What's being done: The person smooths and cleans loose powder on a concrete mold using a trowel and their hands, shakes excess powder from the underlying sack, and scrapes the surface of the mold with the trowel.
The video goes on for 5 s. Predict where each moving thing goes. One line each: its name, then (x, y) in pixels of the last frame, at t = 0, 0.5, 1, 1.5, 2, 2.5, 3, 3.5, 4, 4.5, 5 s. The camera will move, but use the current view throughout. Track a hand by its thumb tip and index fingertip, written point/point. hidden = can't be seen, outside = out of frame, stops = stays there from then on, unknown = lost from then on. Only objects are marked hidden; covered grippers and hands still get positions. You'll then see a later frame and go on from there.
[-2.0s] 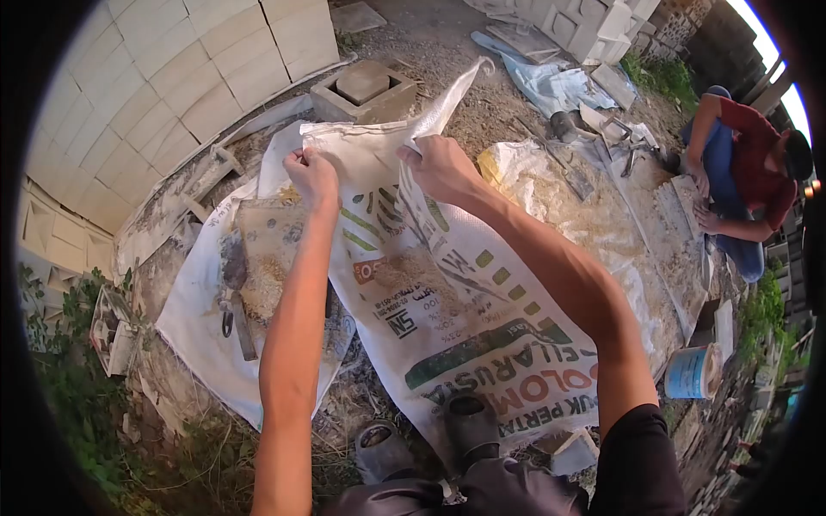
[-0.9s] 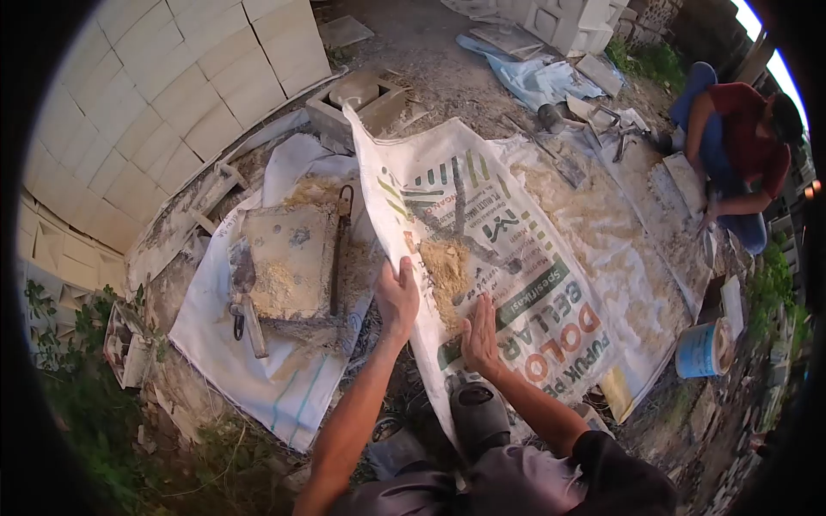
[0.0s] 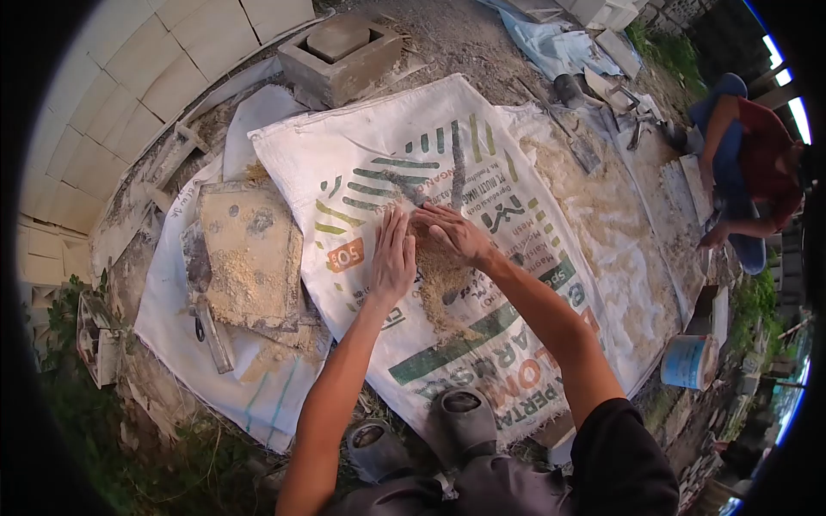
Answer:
flat metal trowel: (199, 276) (199, 276) (199, 276) (191, 270) (243, 214) (274, 215) (274, 191) (243, 232) (277, 272) (234, 282) (297, 297)
left hand: (415, 242)/(407, 217) (451, 270)/(447, 244) (389, 291)/(410, 261) (187, 302)/(179, 302) (254, 291)/(250, 275) (220, 249)/(201, 235) (277, 250)/(260, 218) (219, 265)/(199, 246) (191, 306)/(187, 315) (213, 313)/(219, 320) (213, 310)/(221, 314)
right hand: (432, 229)/(420, 214) (459, 255)/(453, 235) (448, 276)/(421, 264) (250, 218)/(244, 204) (220, 240)/(229, 220) (268, 231)/(268, 220) (269, 209)/(269, 199) (237, 249)/(234, 229) (288, 300)/(263, 268) (233, 299)/(218, 279) (308, 312)/(280, 291)

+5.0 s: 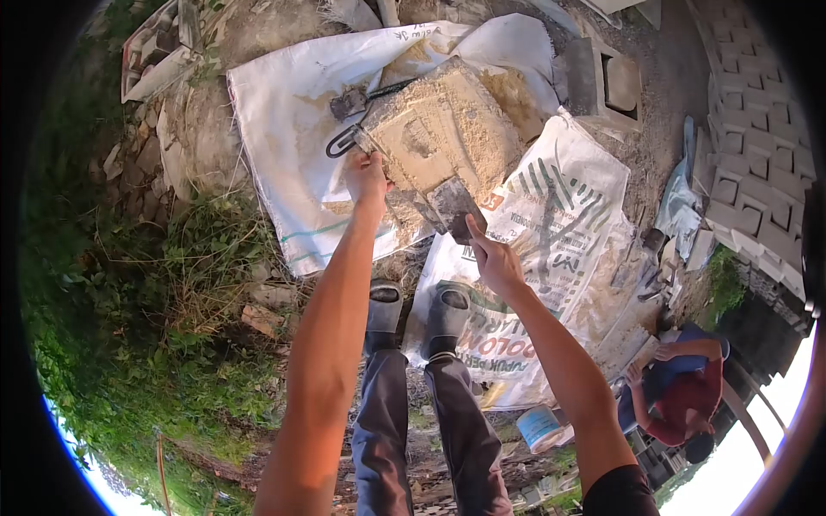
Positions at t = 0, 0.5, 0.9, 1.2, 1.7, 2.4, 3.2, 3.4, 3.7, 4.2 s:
flat metal trowel: (457, 210) (398, 128) (435, 185) (435, 134) (455, 210) (416, 102) (461, 108) (475, 145) (505, 200) (502, 144)
right hand: (476, 243)/(472, 215) (417, 161)/(409, 132) (453, 222)/(446, 186) (449, 167)/(447, 139) (473, 249)/(465, 216) (437, 137)/(435, 106) (480, 138)/(473, 104) (491, 175)/(486, 145) (520, 231)/(517, 201) (514, 181)/(518, 152)

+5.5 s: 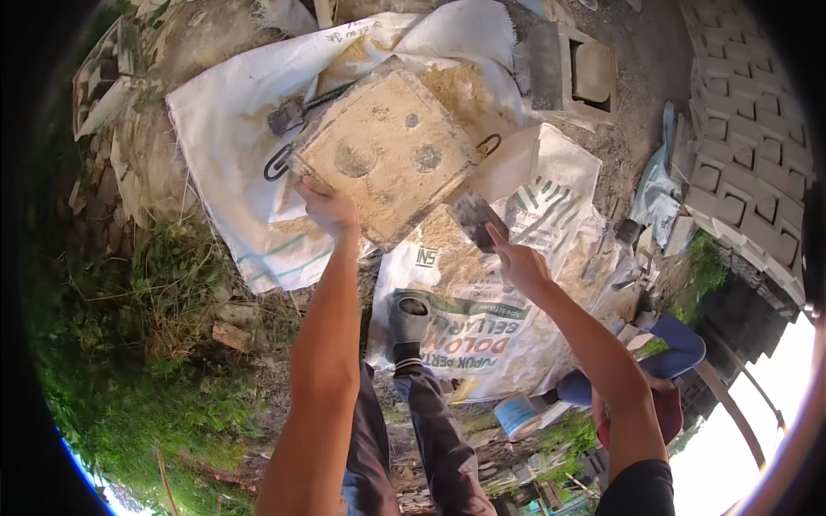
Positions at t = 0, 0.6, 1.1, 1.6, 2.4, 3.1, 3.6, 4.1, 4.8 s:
white printed dolomite sack: (497, 264) (497, 264) (497, 264) (497, 264) (493, 268) (510, 275) (494, 251) stops
flat metal trowel: (479, 221) (402, 229) (454, 232) (422, 206) (493, 330) (512, 299) (516, 221) (479, 272) (456, 217)
left hand: (310, 175)/(314, 178) (307, 185)/(296, 178) (418, 258)/(416, 224) (355, 203)/(331, 167) (402, 296)/(396, 280) (453, 269)/(446, 268) (474, 250)/(482, 231) (460, 280)/(469, 260) (393, 207)/(380, 175)
right hand: (501, 253)/(496, 223) (422, 267)/(416, 235) (459, 268)/(465, 241) (443, 242)/(434, 211) (483, 348)/(482, 355) (493, 319)/(497, 319) (514, 253)/(521, 246) (475, 300)/(480, 293) (450, 258)/(459, 249)

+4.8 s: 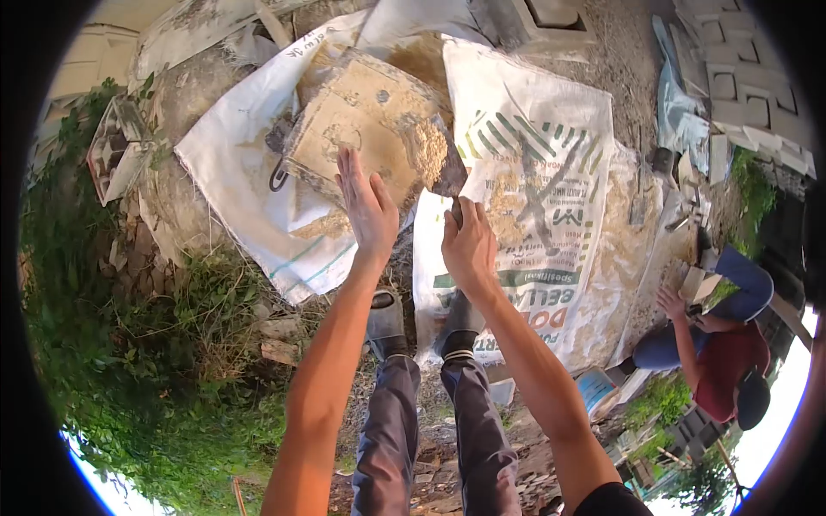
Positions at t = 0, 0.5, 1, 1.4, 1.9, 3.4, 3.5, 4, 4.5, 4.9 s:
flat metal trowel: (447, 170) (403, 101) (438, 130) (480, 184) (419, 131) (400, 83) (426, 107) (457, 155) (409, 197) (421, 167)
left hand: (377, 176)/(354, 149) (351, 124)/(325, 100) (349, 127)/(325, 102) (330, 137)/(300, 119) (305, 165)/(285, 175) (305, 167)/(305, 175) (307, 167)/(305, 176) (305, 168)/(298, 176) (304, 169)/(295, 175) (321, 176)/(322, 186)
right hand: (452, 215)/(461, 203) (434, 136)/(446, 140) (470, 160)/(481, 155) (509, 223)/(519, 227) (450, 161)/(466, 165) (426, 104)/(444, 109) (451, 129)/(471, 133) (474, 190)/(485, 203) (415, 235)/(429, 249) (425, 206)/(435, 230)

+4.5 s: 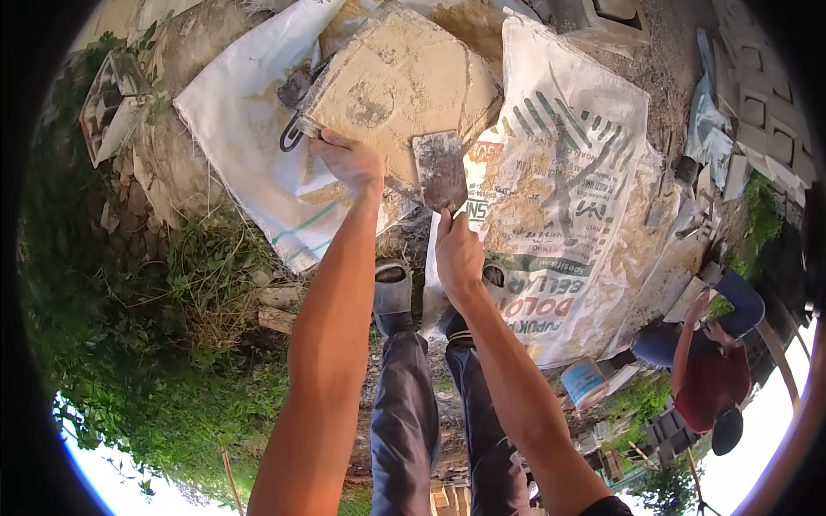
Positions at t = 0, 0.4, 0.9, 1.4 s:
flat metal trowel: (440, 172) (462, 142) (419, 148) (420, 68)
left hand: (324, 129)/(311, 135) (342, 139)/(342, 150) (332, 134)/(327, 137) (330, 138)/(317, 138)
right hand: (444, 214)/(456, 231) (463, 187)/(469, 213) (411, 187)/(421, 209) (411, 114)/(415, 141)

